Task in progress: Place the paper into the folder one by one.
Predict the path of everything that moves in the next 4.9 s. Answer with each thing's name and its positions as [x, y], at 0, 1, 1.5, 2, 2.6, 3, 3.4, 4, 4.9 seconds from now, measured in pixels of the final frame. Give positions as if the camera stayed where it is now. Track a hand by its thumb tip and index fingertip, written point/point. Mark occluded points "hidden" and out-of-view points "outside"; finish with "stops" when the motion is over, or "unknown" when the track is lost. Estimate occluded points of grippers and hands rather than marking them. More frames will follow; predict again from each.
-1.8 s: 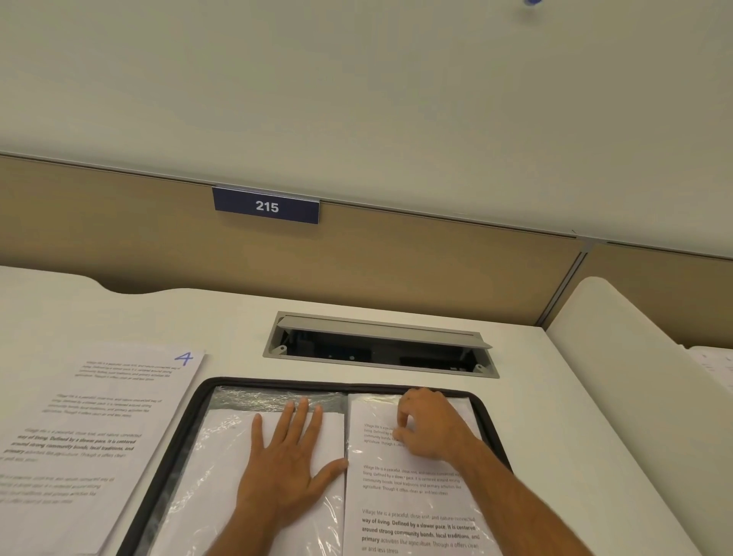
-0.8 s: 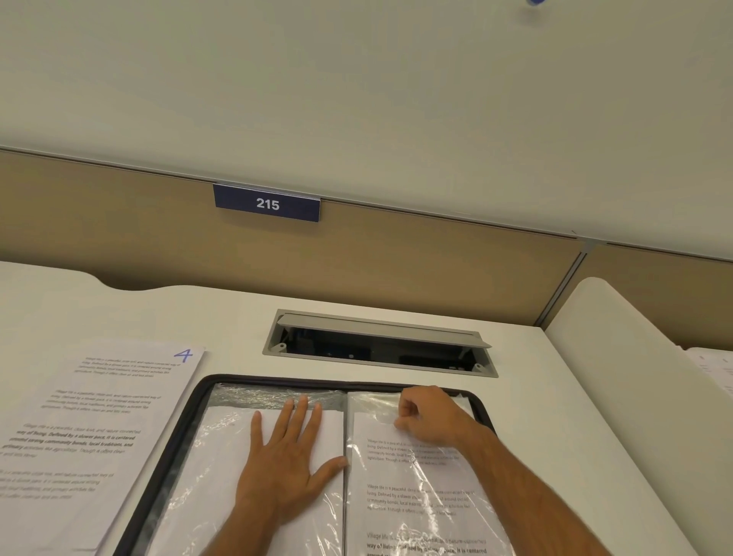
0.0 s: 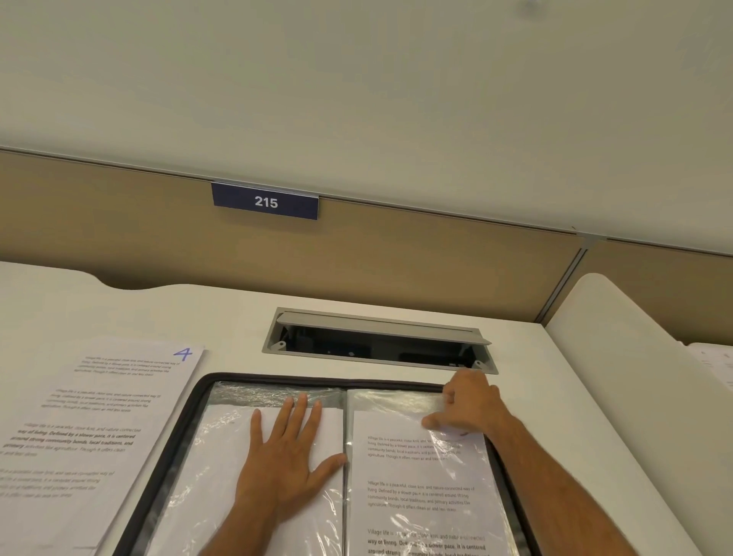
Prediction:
printed sheet marked 3: [426, 501] [432, 518] [430, 519] [435, 518] [260, 525] [227, 526] [242, 511] [249, 457] [249, 457]
clear plastic folder sleeve: [426, 487] [436, 514] [432, 517] [435, 526] [234, 542] [201, 539] [222, 514] [256, 434] [256, 434]
left hand: [338, 460]/[313, 419] [335, 494]/[326, 423] [267, 546]/[257, 474] [282, 518]/[266, 430] [273, 388]/[271, 397] [184, 459]/[190, 441] [187, 482]/[191, 451] [183, 505]/[198, 476] [131, 443]/[119, 404]
right hand: [419, 419]/[449, 414] [481, 510]/[481, 494] [485, 501]/[486, 493] [466, 447]/[459, 431] [265, 420]/[255, 422] [254, 451]/[283, 435] [248, 525]/[295, 492] [248, 518]/[298, 462] [156, 385]/[209, 344]

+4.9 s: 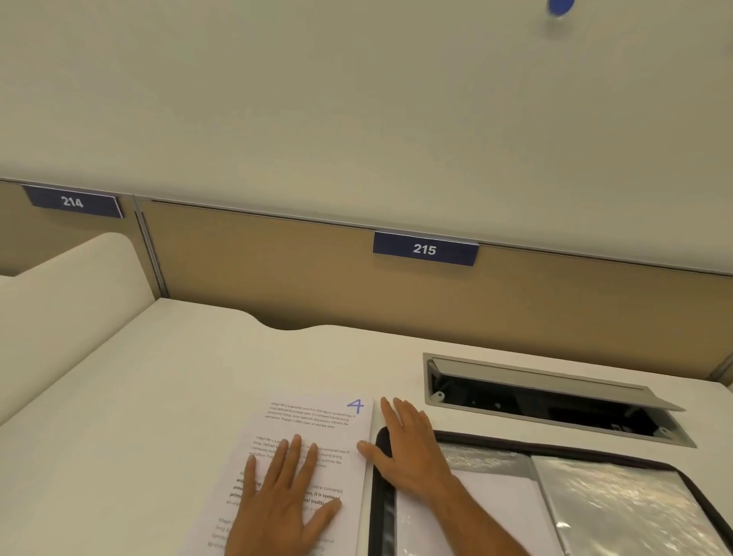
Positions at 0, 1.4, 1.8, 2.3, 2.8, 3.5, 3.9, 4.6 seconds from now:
printed sheet marked 4: [292, 487] [294, 472] [358, 491] [509, 547] [639, 541] [710, 408] [714, 377] [667, 348]
clear plastic folder sleeve: [630, 510] [630, 510] [630, 510] [630, 510] [630, 510] outside outside outside
left hand: [333, 499]/[307, 453] [333, 493]/[303, 449] [335, 458]/[285, 409] [448, 507]/[414, 453] [537, 477]/[519, 452] [573, 481]/[569, 463] [558, 492]/[571, 485] [560, 492]/[572, 483]
right hand: [361, 443]/[383, 395] [333, 471]/[335, 454] [404, 477]/[400, 458] [559, 538]/[544, 515] [679, 536]/[657, 507] [724, 435]/[723, 421] [718, 412]/[716, 398] [671, 390]/[667, 373]

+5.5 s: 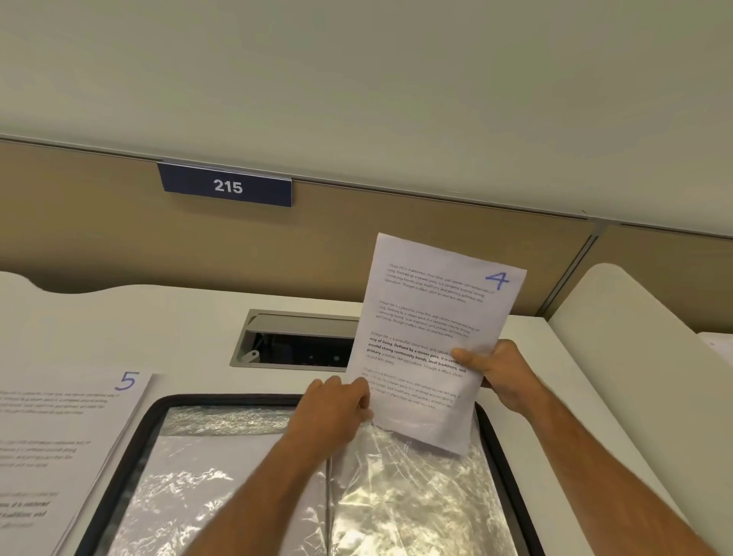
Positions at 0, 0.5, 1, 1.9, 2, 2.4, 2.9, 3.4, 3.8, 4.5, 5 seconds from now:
printed sheet marked 4: [433, 342] [406, 390] [409, 429] [411, 491] [410, 490] [417, 506] [414, 527] [417, 539] [421, 549] [423, 554] outside
clear plastic folder sleeve: [415, 487] [414, 486] [417, 486] [414, 487] [413, 491] [423, 543] [423, 543] [423, 543] [423, 543] [423, 543] outside
left hand: [374, 399]/[368, 399] [378, 408]/[371, 406] [378, 405]/[376, 406] [373, 419]/[370, 392] [364, 431]/[357, 404] [325, 498]/[300, 469] [316, 504]/[303, 457] stops
right hand: [457, 359]/[451, 340] [432, 390]/[427, 372] [438, 378]/[434, 378] [427, 398]/[435, 391] [415, 400]/[426, 387] [422, 437]/[420, 418] [399, 452]/[395, 430] [386, 451]/[387, 424] [380, 451]/[382, 432] [408, 442]/[430, 423] [451, 442]/[463, 438]

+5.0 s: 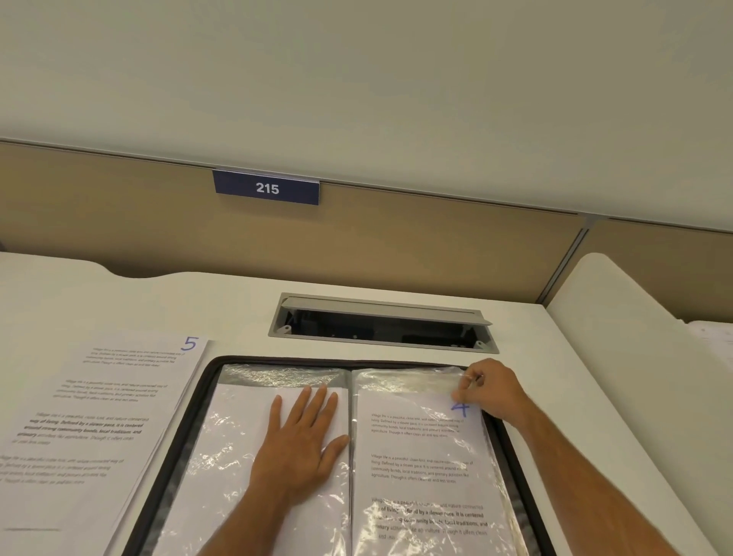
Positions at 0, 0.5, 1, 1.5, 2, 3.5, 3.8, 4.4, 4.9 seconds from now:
printed sheet marked 4: [426, 484] [426, 487] [439, 479] [384, 464] [268, 478] [224, 424] stops
printed sheet marked 5: [82, 433] [82, 433] [82, 433] [82, 433] [82, 433] [82, 433] [82, 433] [82, 433] [105, 422]
clear plastic folder sleeve: [428, 472] [429, 477] [442, 475] [381, 465] [261, 474] [219, 415] stops
left hand: [341, 440]/[329, 405] [341, 441]/[328, 411] [342, 425]/[327, 387] [377, 355]/[368, 384] [228, 404]/[229, 411] [203, 401]/[195, 364] [138, 425]/[126, 402] [140, 428]/[121, 393] [139, 429]/[121, 394]
right hand: [452, 397]/[462, 393] [462, 431]/[472, 418] [490, 456]/[482, 447] [375, 388]/[373, 376] [284, 405]/[290, 391] [282, 446]/[313, 431] [222, 401]/[259, 360] [159, 374]/[209, 329] [125, 379]/[170, 348]

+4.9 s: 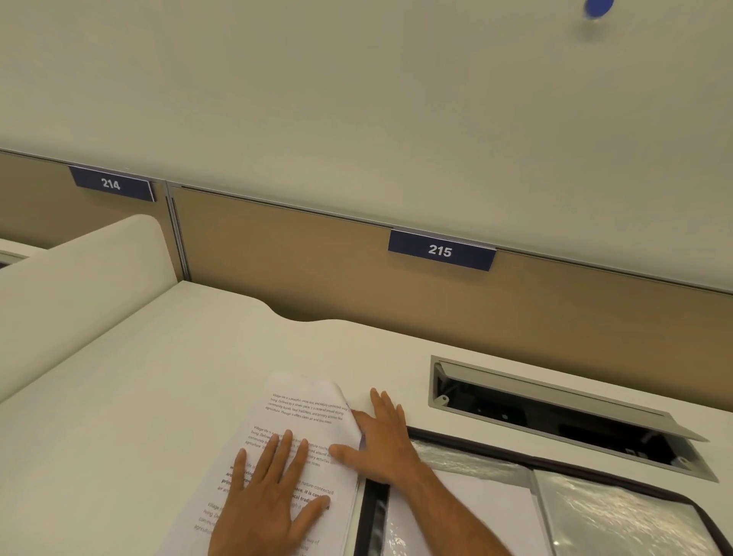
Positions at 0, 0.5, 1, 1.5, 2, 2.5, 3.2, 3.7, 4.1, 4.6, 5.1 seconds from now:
printed sheet marked 5: [281, 476] [280, 472] [298, 468] [432, 497] [603, 538] outside outside [728, 409] [728, 404] outside outside
clear plastic folder sleeve: [624, 518] [624, 518] [624, 518] [624, 518] [624, 518] outside outside outside outside outside outside
left hand: [319, 496]/[296, 447] [310, 483]/[295, 445] [309, 468]/[282, 417] [372, 466]/[329, 409] [529, 493]/[497, 447] [596, 490]/[582, 466] [559, 511]/[569, 499] [588, 509]/[589, 497] [567, 511]/[586, 499] [574, 512]/[586, 503] [571, 521]/[587, 498]
right hand: [326, 443]/[343, 406] [318, 478]/[320, 459] [331, 470]/[332, 453] [476, 484]/[469, 463] [635, 539]/[624, 510] outside outside [732, 447]/[732, 428] [724, 440]/[727, 423] [721, 423]/[732, 405] [725, 421]/outside

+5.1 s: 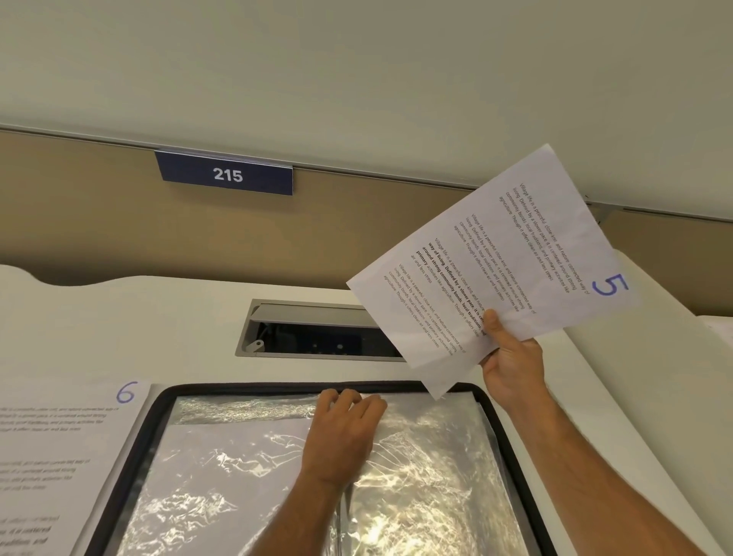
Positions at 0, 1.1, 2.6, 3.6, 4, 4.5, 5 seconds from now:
printed sheet marked 5: [490, 275] [440, 335] [416, 434] [417, 484] [418, 491] [426, 494] [429, 505]
clear plastic folder sleeve: [428, 481] [425, 476] [426, 468] [422, 473] [423, 473] [430, 479] [433, 498]
left hand: [369, 434]/[378, 411] [379, 425]/[377, 413] [379, 384]/[376, 385] [379, 386]/[378, 385] [378, 386]/[376, 384] [381, 390]/[376, 383] [335, 453]/[321, 425]
right hand: [483, 315]/[493, 296] [464, 349]/[467, 320] [446, 380]/[443, 384] [441, 398]/[438, 393] [434, 407]/[430, 414] [431, 420]/[442, 417] [441, 417]/[454, 408]

